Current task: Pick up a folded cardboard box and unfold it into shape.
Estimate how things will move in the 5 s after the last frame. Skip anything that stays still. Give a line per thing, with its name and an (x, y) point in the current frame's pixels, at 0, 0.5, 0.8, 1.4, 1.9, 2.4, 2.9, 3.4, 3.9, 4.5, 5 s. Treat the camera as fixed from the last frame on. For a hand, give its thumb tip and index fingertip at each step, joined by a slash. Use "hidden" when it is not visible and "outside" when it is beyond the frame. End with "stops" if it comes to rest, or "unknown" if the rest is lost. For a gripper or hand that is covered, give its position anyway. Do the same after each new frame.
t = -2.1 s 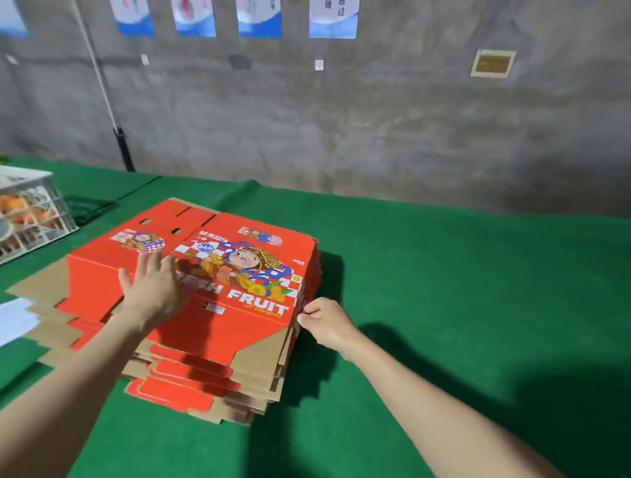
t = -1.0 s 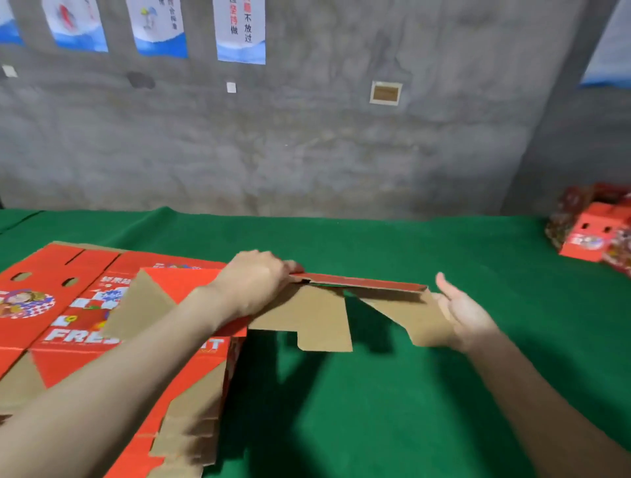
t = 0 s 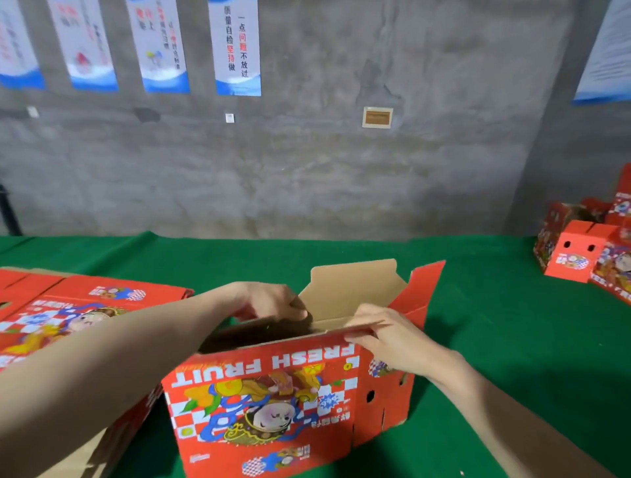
red Fresh Fruit cardboard box: (296, 379) (302, 358) (311, 368) (291, 371) (311, 367) (309, 372) (304, 380) (306, 377) (302, 375) (304, 399) (305, 399)
left hand: (306, 312)/(308, 325) (242, 283)/(257, 289) (240, 276)/(238, 281) unknown
right hand: (343, 336)/(340, 342) (378, 318)/(380, 337) (405, 327)/(398, 346) (366, 328)/(367, 347) (379, 322)/(378, 330) (372, 336)/(374, 315) (367, 344)/(397, 363) (362, 337)/(370, 318) (356, 327)/(347, 327) (333, 328)/(331, 301) (336, 333)/(332, 298)

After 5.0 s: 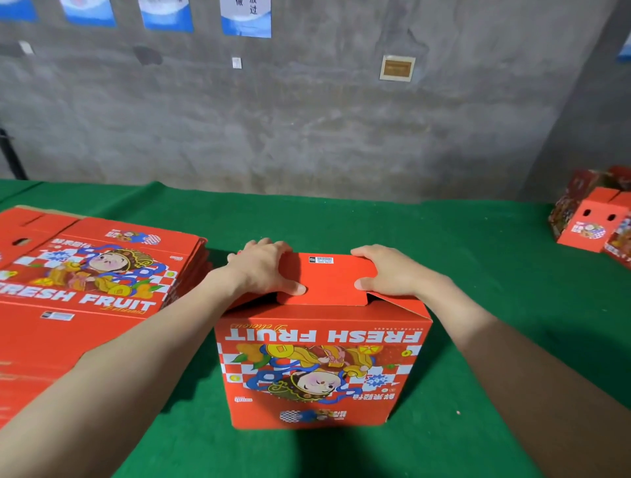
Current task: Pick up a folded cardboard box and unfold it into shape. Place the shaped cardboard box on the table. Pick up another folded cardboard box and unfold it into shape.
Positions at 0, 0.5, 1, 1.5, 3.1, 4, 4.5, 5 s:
red Fresh Fruit cardboard box: (320, 340) (319, 340) (317, 336) (332, 253) hidden hidden (445, 213) (445, 213)
red Fresh Fruit cardboard box: (79, 286) (79, 286) (79, 286) (79, 286) (79, 286) (79, 286) (79, 286) (10, 297)
left hand: (307, 291)/(290, 248) (300, 275)/(290, 244) (261, 250)/(237, 284) (245, 241)/(246, 244) unknown
right hand: (353, 281)/(350, 248) (350, 281)/(350, 250) (389, 324)/(385, 339) (385, 302)/(399, 257) unknown

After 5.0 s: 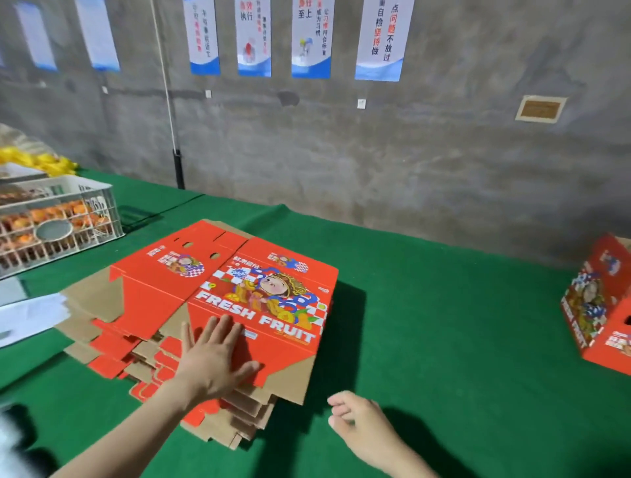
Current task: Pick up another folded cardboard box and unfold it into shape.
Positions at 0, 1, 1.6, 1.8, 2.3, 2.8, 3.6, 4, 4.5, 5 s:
red Fresh Fruit cardboard box: (212, 301) (403, 325) (515, 369) (511, 375) (536, 383) (505, 413) (499, 409) (492, 402) (493, 394) (490, 416)
left hand: (264, 358)/(241, 314) (343, 320)/(350, 313) (453, 283)/(449, 289) (445, 282)/(444, 288) (376, 224)/(376, 247) (367, 266)/(362, 276) (401, 325)/(419, 303) (431, 329)/(443, 288) (414, 309)/(429, 294) (434, 325)/(414, 312)
right hand: (329, 420)/(325, 405) (533, 403)/(524, 402) (582, 365)/(613, 329) (561, 359)/(559, 345) outside (576, 380)/(583, 397) (585, 388)/(529, 304) (570, 384)/(533, 308) (569, 357)/(562, 348) (535, 343)/(531, 328)

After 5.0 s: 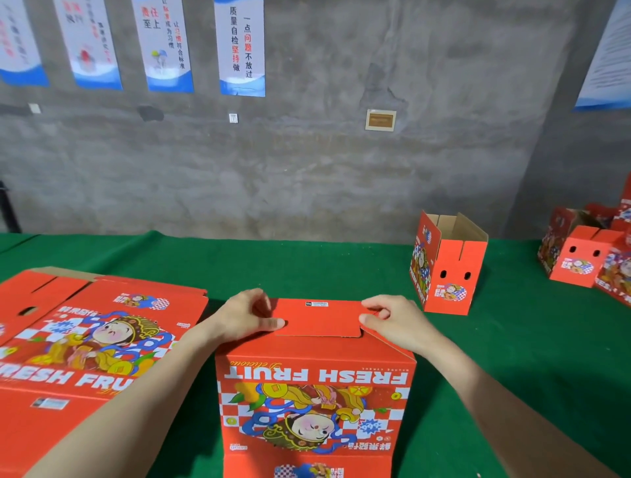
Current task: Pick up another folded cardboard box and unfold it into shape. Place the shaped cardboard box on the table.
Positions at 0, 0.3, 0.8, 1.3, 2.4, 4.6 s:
red Fresh Fruit cardboard box: (315, 389) (314, 390) (314, 392) (315, 397) (372, 339) (408, 253)
left hand: (285, 321)/(268, 314) (283, 330)/(276, 293) (286, 334)/(278, 294) (249, 299)/(247, 327) (335, 356)/(329, 338) (292, 414)/(274, 391)
right hand: (359, 313)/(358, 302) (351, 320)/(356, 292) (348, 329)/(354, 296) (404, 314)/(398, 322) (368, 398)/(363, 373) (295, 410)/(288, 409)

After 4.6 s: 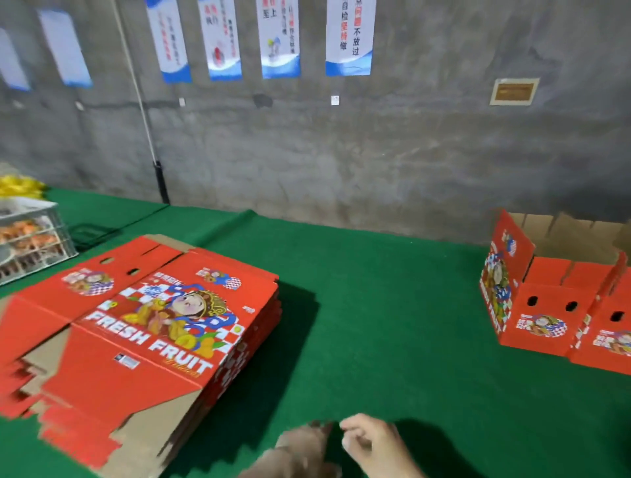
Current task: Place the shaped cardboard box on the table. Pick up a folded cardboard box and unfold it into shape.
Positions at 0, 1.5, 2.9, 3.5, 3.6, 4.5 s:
red Fresh Fruit cardboard box: (128, 330) (273, 322) (352, 430) (383, 448) (386, 455) (373, 452)
left hand: (342, 441)/(328, 404) (162, 282)/(151, 239) (279, 322)/(290, 335) (288, 298)/(299, 330) (292, 321)/(284, 297) (324, 331)/(349, 321)
right hand: (344, 440)/(338, 435) (429, 361)/(432, 362) (509, 346)/(516, 389) (556, 398)/(566, 468) (543, 418)/outside (487, 438)/(557, 354)

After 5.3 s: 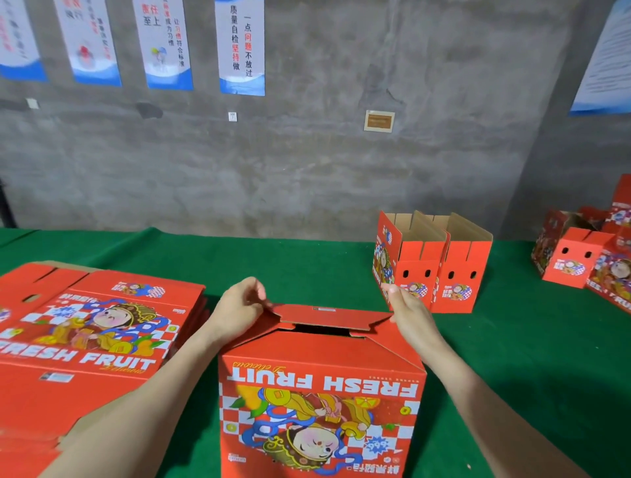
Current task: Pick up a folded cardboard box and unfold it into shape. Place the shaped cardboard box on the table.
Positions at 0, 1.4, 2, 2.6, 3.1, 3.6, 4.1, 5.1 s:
red Fresh Fruit cardboard box: (320, 389) (318, 404) (304, 355) (358, 317) (342, 358) (346, 344) (361, 305) (381, 254)
left hand: (254, 309)/(262, 301) (254, 306)/(240, 342) (228, 300)/(229, 323) (327, 368)/(318, 343) (329, 401)/(296, 330) (311, 395)/(298, 341) unknown
right hand: (388, 286)/(376, 287) (387, 366)/(383, 385) (393, 342)/(384, 338) (359, 373)/(373, 347) outside/(334, 429) (341, 431)/(323, 385) unknown

